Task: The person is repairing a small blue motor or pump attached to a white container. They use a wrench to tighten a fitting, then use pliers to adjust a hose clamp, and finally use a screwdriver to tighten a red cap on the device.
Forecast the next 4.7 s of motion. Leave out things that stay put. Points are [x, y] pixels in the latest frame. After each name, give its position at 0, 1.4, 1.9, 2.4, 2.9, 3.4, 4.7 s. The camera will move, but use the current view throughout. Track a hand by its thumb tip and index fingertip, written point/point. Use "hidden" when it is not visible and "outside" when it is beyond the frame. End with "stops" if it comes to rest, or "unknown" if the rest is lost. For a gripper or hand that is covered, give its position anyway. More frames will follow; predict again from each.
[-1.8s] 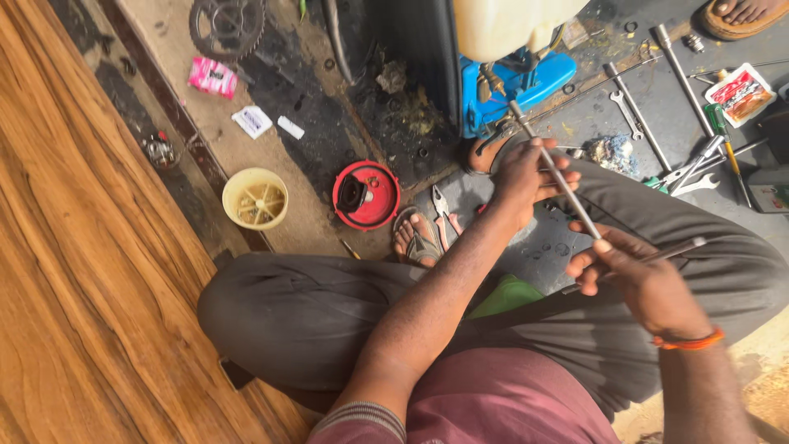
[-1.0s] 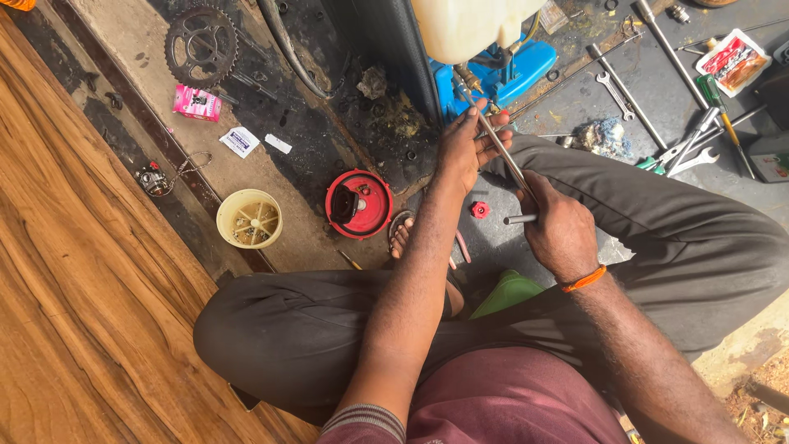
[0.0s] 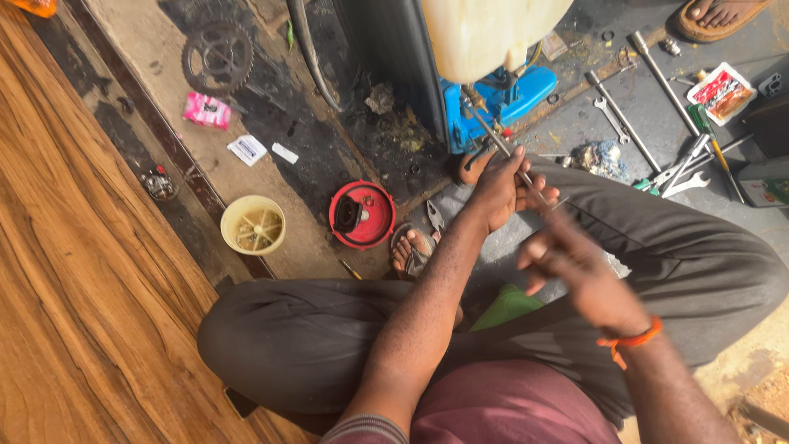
metal T-handle socket wrench: [520, 175] [516, 172] [516, 173] [512, 167] [502, 173] [495, 177] [530, 157]
left hand: [516, 148]/[525, 167] [498, 130]/[510, 149] [502, 133]/[511, 150] [495, 126]/[506, 144] [490, 135]/[498, 155] [484, 138]/[494, 156] [512, 123]/[541, 136]
right hand: [553, 220]/[541, 188] [540, 204]/[528, 209] [562, 215]/[571, 169] [540, 232]/[540, 187] [502, 241]/[532, 210] [537, 222]/[539, 207] [560, 204]/[547, 164]

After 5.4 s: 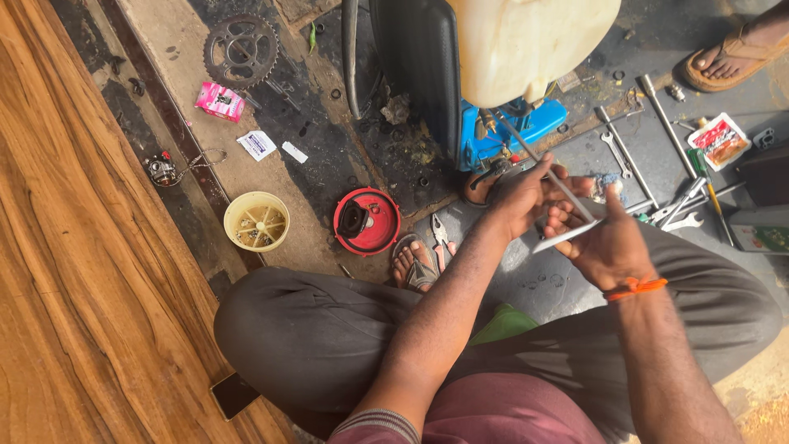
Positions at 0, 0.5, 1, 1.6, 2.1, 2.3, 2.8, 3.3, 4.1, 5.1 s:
metal T-handle socket wrench: [555, 180] [554, 180] [556, 172] [554, 176] [556, 175] [559, 175] [558, 177] [556, 178] [540, 170] [518, 205]
left hand: [544, 153]/[561, 172] [548, 151]/[559, 171] [548, 148]/[563, 167] [549, 151]/[565, 170] [545, 148]/[563, 167] [543, 150]/[562, 169] [542, 151]/[560, 171] [544, 151]/[560, 171] [499, 135]/[478, 146] [497, 160]/[499, 169]
right hand: [592, 198]/[561, 200] [594, 249]/[573, 228] [594, 236]/[585, 199] [587, 233]/[609, 218] [613, 217]/[605, 232] [608, 225]/[599, 238] [609, 224]/[623, 225] [624, 205]/[603, 224] [553, 217]/[569, 198] [535, 244]/[548, 242]

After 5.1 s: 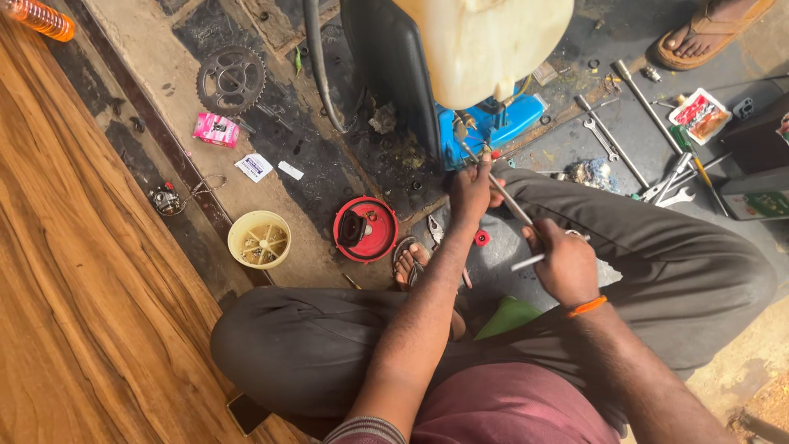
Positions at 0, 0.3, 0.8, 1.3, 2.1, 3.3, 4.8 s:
metal T-handle socket wrench: [507, 197] [498, 191] [497, 181] [502, 169] [494, 177] [493, 177] [473, 201]
left hand: [482, 157]/[485, 165] [475, 145]/[491, 150] [470, 137]/[490, 140] [454, 130]/[421, 139] [471, 143]/[498, 157] [464, 139]/[484, 138] [472, 207]/[480, 217]
right hand: [525, 233]/[538, 230] [510, 220]/[523, 226] [523, 219]/[523, 196] [529, 185]/[513, 200] [502, 201]/[493, 208] [511, 217]/[515, 186] [481, 292]/[493, 240]

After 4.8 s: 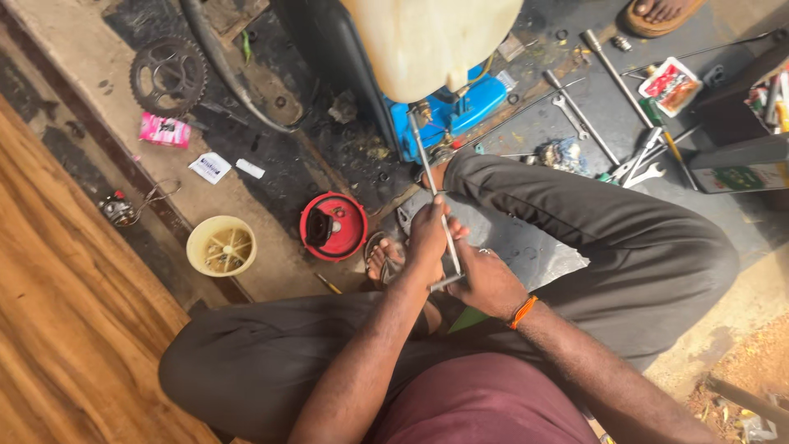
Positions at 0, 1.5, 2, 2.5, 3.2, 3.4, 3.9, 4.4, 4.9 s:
metal T-handle socket wrench: [435, 197] [348, 168] stops
pink-handled pliers: [404, 222] [463, 166] [460, 159] [462, 156] [466, 149] [455, 132] [457, 140] [459, 147] [463, 146]
white tank sprayer with blue base: [417, 59] [431, 53] [438, 53] [438, 53] [440, 52] [439, 40] [443, 40] [443, 34] [440, 41]
left hand: [438, 199]/[448, 209] [410, 146]/[427, 150] [446, 132]/[457, 132] [443, 127]/[461, 129] [465, 109]/[482, 124] [460, 104]/[483, 122] [473, 104]/[484, 121] [469, 109]/[481, 130] [470, 115]/[485, 131]
right hand: [450, 288]/[460, 234] [470, 180]/[456, 178] [469, 157]/[454, 165] [465, 145]/[457, 165] [471, 176]/[491, 147] [472, 173]/[483, 146] [472, 178]/[500, 150] [490, 152]/[482, 171] [478, 165]/[478, 181]

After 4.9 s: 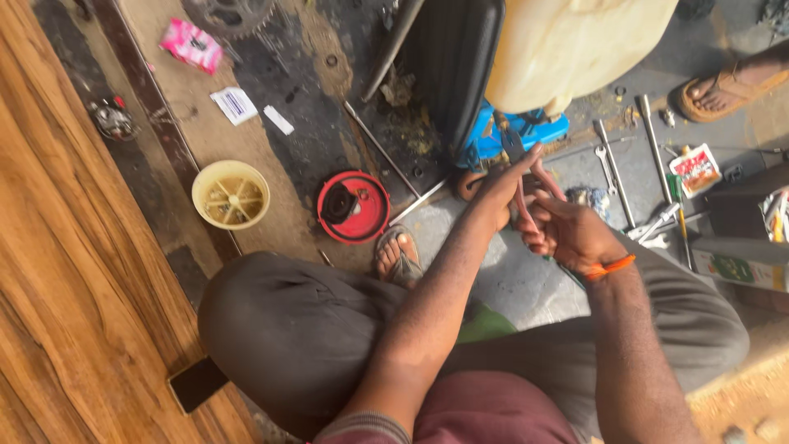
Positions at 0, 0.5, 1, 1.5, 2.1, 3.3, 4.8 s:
left hand: [539, 145]/[542, 165] [539, 138]/[543, 157] [544, 139]/[546, 157] [536, 142]/[545, 158] [538, 147]/[546, 155] [527, 137]/[538, 152] [533, 139]/[560, 145]
right hand: [529, 195]/[520, 210] [526, 202]/[557, 187] [545, 206]/[568, 191] [550, 190]/[536, 194] [544, 193]/[531, 195] [536, 187]/[519, 208] [528, 211]/[537, 177]

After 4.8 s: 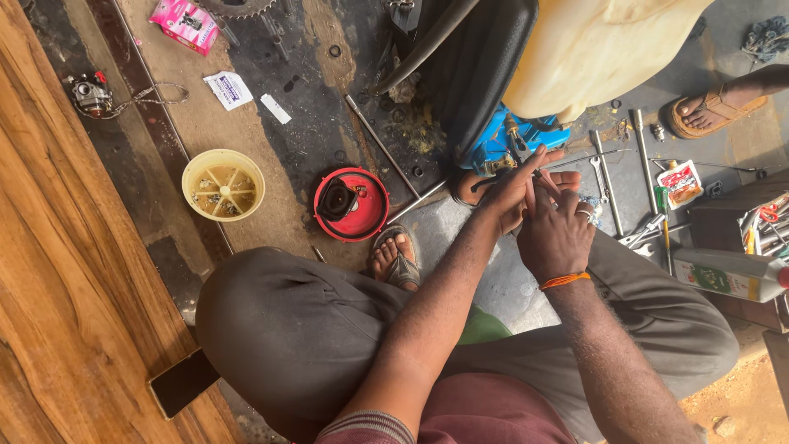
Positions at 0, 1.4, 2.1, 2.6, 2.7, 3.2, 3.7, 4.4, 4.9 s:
pink-handled pliers: [531, 176] [526, 171] [513, 192] [429, 257] [431, 258] [438, 255] [451, 264] stops
small red knob cap: hidden [464, 243] [464, 243] [464, 243] [465, 245] [467, 238] [462, 218] [477, 201] [480, 193]
white tank sprayer with blue base: [557, 65] [556, 67] [565, 48] [537, 105] stops
left hand: [540, 147]/[562, 154] [551, 166]/[559, 160] [542, 176]/[531, 194] [437, 226]/[426, 240] [440, 232]/[427, 244] [443, 215]/[426, 225] [476, 227]/[463, 210] [474, 209]/[472, 204] [476, 200]/[478, 188]
right hand: [531, 218]/[541, 184] [535, 200]/[554, 203] [506, 221]/[502, 230] [471, 254]/[479, 230] [464, 253]/[476, 223] [478, 229]/[462, 229] [478, 210]/[467, 219] [492, 216]/[485, 207] [498, 203]/[494, 193]

